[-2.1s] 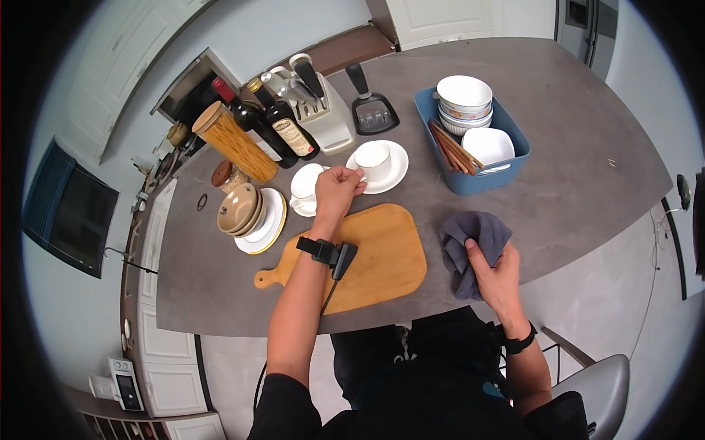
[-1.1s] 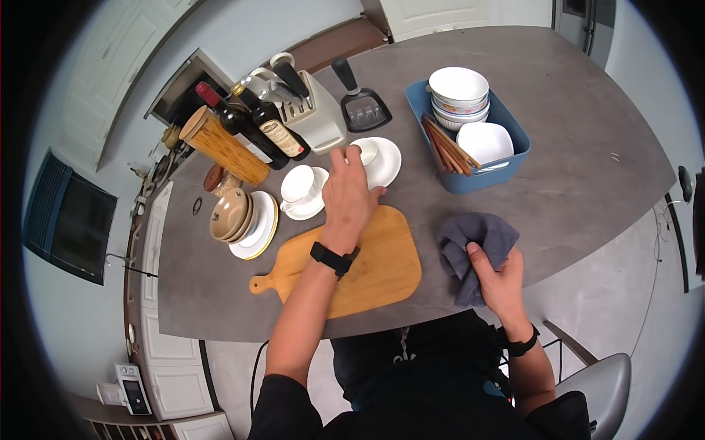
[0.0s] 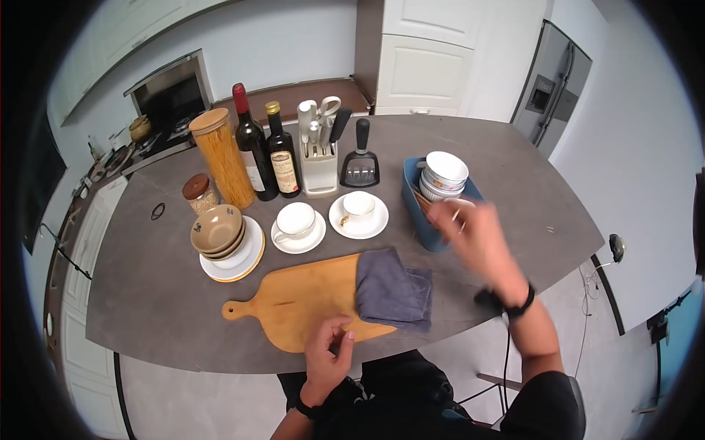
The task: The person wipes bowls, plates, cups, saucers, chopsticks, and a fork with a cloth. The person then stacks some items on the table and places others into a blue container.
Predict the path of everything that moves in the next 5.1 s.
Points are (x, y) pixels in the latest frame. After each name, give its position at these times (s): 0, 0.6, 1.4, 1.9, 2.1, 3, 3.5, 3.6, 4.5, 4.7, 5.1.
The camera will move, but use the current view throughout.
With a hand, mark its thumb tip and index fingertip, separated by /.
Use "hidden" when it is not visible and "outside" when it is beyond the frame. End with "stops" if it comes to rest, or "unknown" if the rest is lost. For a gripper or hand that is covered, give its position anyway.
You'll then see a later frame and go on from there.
gray cloth: (392, 290) (392, 290) (381, 284) (362, 291) (349, 316) (331, 313) (371, 329) (380, 357) (433, 295) stops
white bowl with gray flowers: (446, 168) (447, 167) (304, 328) (341, 328) (330, 331) (369, 354) (341, 331) (343, 333) (326, 279) (328, 286) (328, 286)
pale bowl with orange and red pattern: (442, 184) (442, 184) (442, 184) (442, 184) (442, 184) (442, 184) (442, 184) (442, 184) (442, 184) (442, 184) (454, 173)
left hand: (350, 331)/(348, 321) (343, 336)/(347, 331) (257, 342)/(296, 314) (310, 330)/(327, 308) (322, 330)/(327, 304) (347, 340)/(353, 323) (370, 357)/(326, 303) (368, 356)/(325, 303) (309, 277)/(293, 258) (399, 219)/(392, 208) (446, 188)/(448, 183)
right hand: (436, 216)/(437, 216) (470, 164)/(470, 168) (375, 330)/(368, 280) (375, 339)/(355, 307) (362, 359)/(336, 333) (348, 341)/(328, 303) (348, 318)/(343, 320) (350, 326)/(341, 335) (477, 302)/(435, 272) (449, 286)/(437, 271) (450, 281)/(433, 272)

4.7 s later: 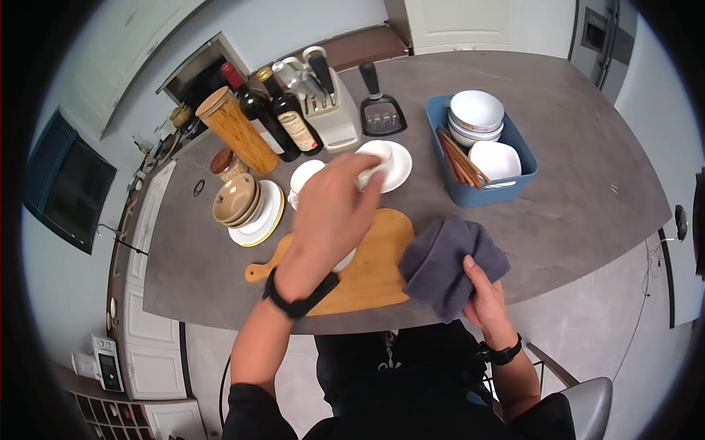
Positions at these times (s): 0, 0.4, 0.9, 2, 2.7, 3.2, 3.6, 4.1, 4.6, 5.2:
gray cloth: (452, 264) (449, 265) (460, 258) (401, 316) (393, 385) (352, 343) (371, 359) (342, 356) (441, 264) (458, 268)
pale bowl with orange and red pattern: (476, 111) (482, 110) (450, 92) (351, 307) (362, 346) (342, 348) (326, 339) (385, 372) (296, 262) (322, 237)
left hand: (381, 175)/(377, 161) (474, 129)/(478, 124) (443, 105)/(442, 101) (332, 354)/(327, 333) (360, 392)/(336, 309) (308, 333)/(356, 318) (351, 372)/(314, 306) (350, 343)/(371, 329) (265, 279)/(276, 242) (296, 238)/(306, 222)
right hand: (465, 258)/(458, 235) (468, 251)/(453, 237) (482, 252)/(461, 237) (400, 316)/(375, 289) (381, 348)/(380, 332) (372, 362)/(355, 349) (354, 358)/(348, 339) (365, 353)/(325, 328) (456, 260)/(456, 236) (471, 253)/(471, 233)

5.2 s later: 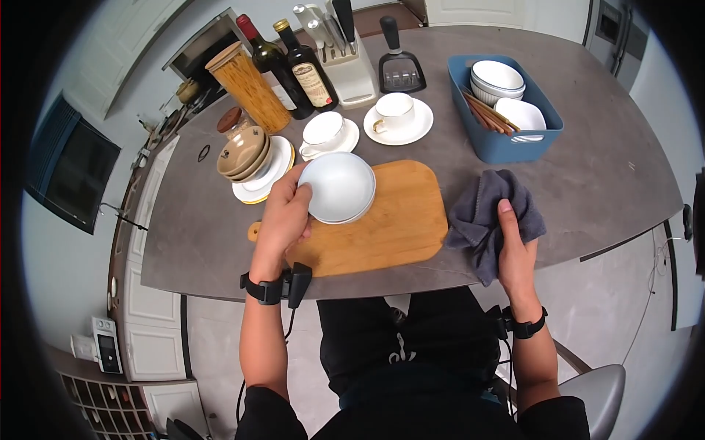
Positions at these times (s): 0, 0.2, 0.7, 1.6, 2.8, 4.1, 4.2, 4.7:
gray cloth: (490, 220) (491, 221) (490, 222) (494, 220) (343, 293) (414, 350) (409, 367) (375, 315)
white bowl with blue rim: (497, 77) (497, 77) (497, 77) (506, 78) hidden (393, 293) (364, 318) (342, 340)
left hand: (308, 184)/(320, 169) (311, 183)/(320, 170) (312, 194)/(322, 173) (488, 85)/(494, 85) (378, 317)/(376, 278) (391, 355)/(308, 273) (379, 382)/(341, 267) (306, 332)/(372, 281)
right hand: (506, 200)/(501, 183) (506, 200)/(499, 185) (503, 201)/(498, 184) (502, 203)/(491, 203) (363, 322)/(332, 270) (400, 304)/(398, 276) (388, 321)/(387, 293) (389, 340)/(372, 328)

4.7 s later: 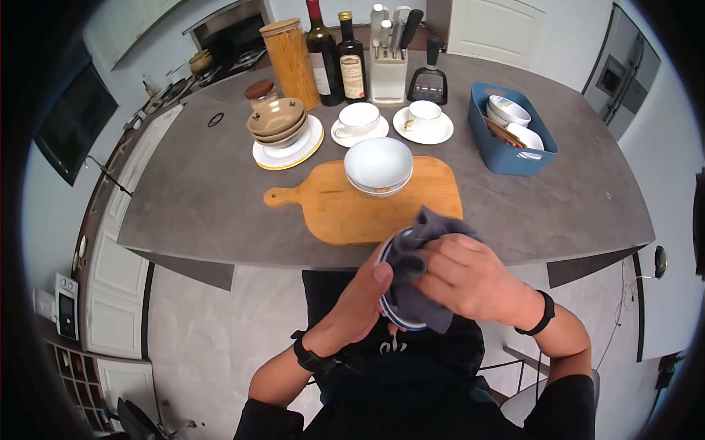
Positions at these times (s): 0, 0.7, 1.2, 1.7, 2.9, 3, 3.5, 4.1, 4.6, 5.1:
gray cloth: (424, 264) (468, 223) (453, 235) (491, 206) (496, 207) (495, 206) (501, 203) (501, 207) (503, 233) (460, 243)
white bowl with blue rim: (397, 284) (415, 278) (417, 281) (369, 151) (388, 157) (381, 163) stops
white bowl with blue and beige interior: (509, 109) (509, 109) (509, 109) (509, 109) (509, 109) (509, 109) (516, 111) (523, 82) (448, 189) (421, 258)
left hand: (382, 261)/(416, 237) (396, 281)/(406, 239) (416, 302)/(413, 230) (352, 145)/(356, 132) (413, 181)/(401, 127) (417, 173)/(406, 116) (506, 103)/(512, 102) (521, 90)/(519, 85) (453, 228)/(456, 200) (407, 303)/(415, 282)
right hand: (433, 289)/(420, 276) (462, 257)/(461, 215) (427, 247)/(440, 230) (490, 193)/(488, 181) (492, 196)/(490, 185) (493, 195)/(491, 183) (501, 195)/(497, 186) (502, 196)/(495, 187) (519, 262)/(488, 190) (455, 195)/(411, 198)

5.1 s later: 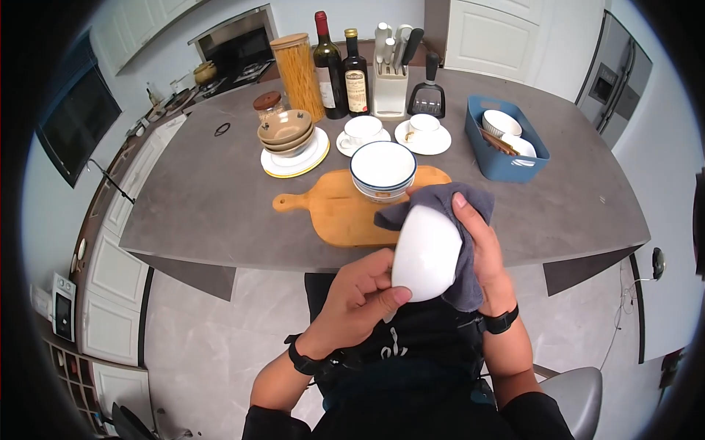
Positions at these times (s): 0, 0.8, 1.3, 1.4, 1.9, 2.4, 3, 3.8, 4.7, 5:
gray cloth: (460, 236) (453, 287) (422, 243) (416, 247) (458, 275) (477, 232) (488, 209) (504, 200) (517, 204) (544, 206)
white bowl with blue and beige interior: (425, 253) (415, 272) (416, 291) (409, 277) (410, 270) (424, 260) (378, 149) (382, 157) stops
ribbed white bowl with dark rim: (501, 123) (501, 123) (501, 123) (501, 123) (501, 123) (501, 123) (501, 123) (501, 123) (524, 70) (494, 173)
left hand: (415, 291)/(421, 272) (442, 319)/(394, 222) (396, 285)/(417, 250) (395, 285)/(409, 245) (437, 319)/(401, 231) (427, 298)/(408, 214) (356, 148)/(364, 143) (462, 98)/(449, 94) (521, 78)/(513, 76) (490, 196)/(490, 181)
right hand: (455, 193)/(416, 198) (433, 267)/(420, 254) (429, 284)/(417, 252) (430, 282)/(412, 260) (452, 242)/(435, 233) (451, 234)/(454, 218) (492, 194)/(488, 192) (495, 197)/(494, 190) (527, 197)/(509, 190) (526, 225)/(520, 180)

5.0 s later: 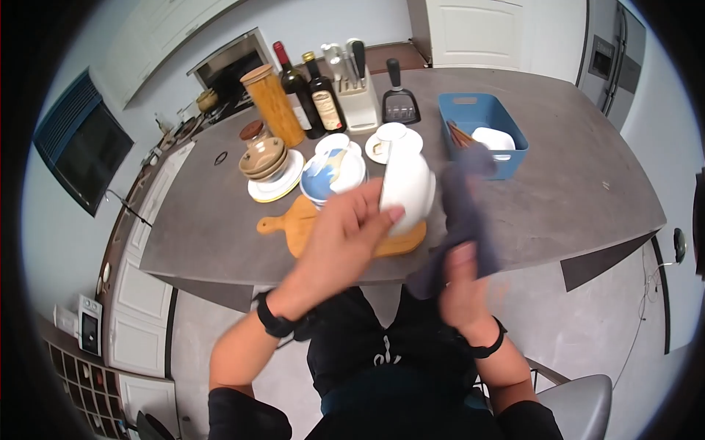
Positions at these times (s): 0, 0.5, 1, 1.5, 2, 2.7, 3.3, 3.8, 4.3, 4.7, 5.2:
gray cloth: (460, 220) (393, 254) (372, 314) (399, 294) (361, 314) (350, 292) (473, 229) (478, 231) stops
ribbed white bowl with dark rim: (407, 187) (338, 262) (332, 254) (320, 282) (322, 292) (349, 328) (325, 294) (347, 288) (476, 97) (479, 118) (481, 123)
left hand: (405, 213)/(412, 195) (311, 302)/(328, 276) (333, 307)/(340, 279) (331, 322)/(298, 245) (342, 339)/(320, 252) (367, 368)/(349, 282) (325, 334)/(307, 254) (336, 351)/(319, 241) (289, 249)/(268, 227) (296, 247)/(277, 226) (296, 248)/(280, 229)
right hand: (447, 242)/(453, 187) (369, 214)/(346, 213) (353, 278)/(350, 263) (407, 272)/(394, 250) (350, 315)/(332, 296) (348, 300)/(333, 266) (470, 227)/(482, 205) (377, 262)/(382, 277) (493, 85)/(500, 98) (494, 110)/(502, 115) (496, 116)/(495, 111)

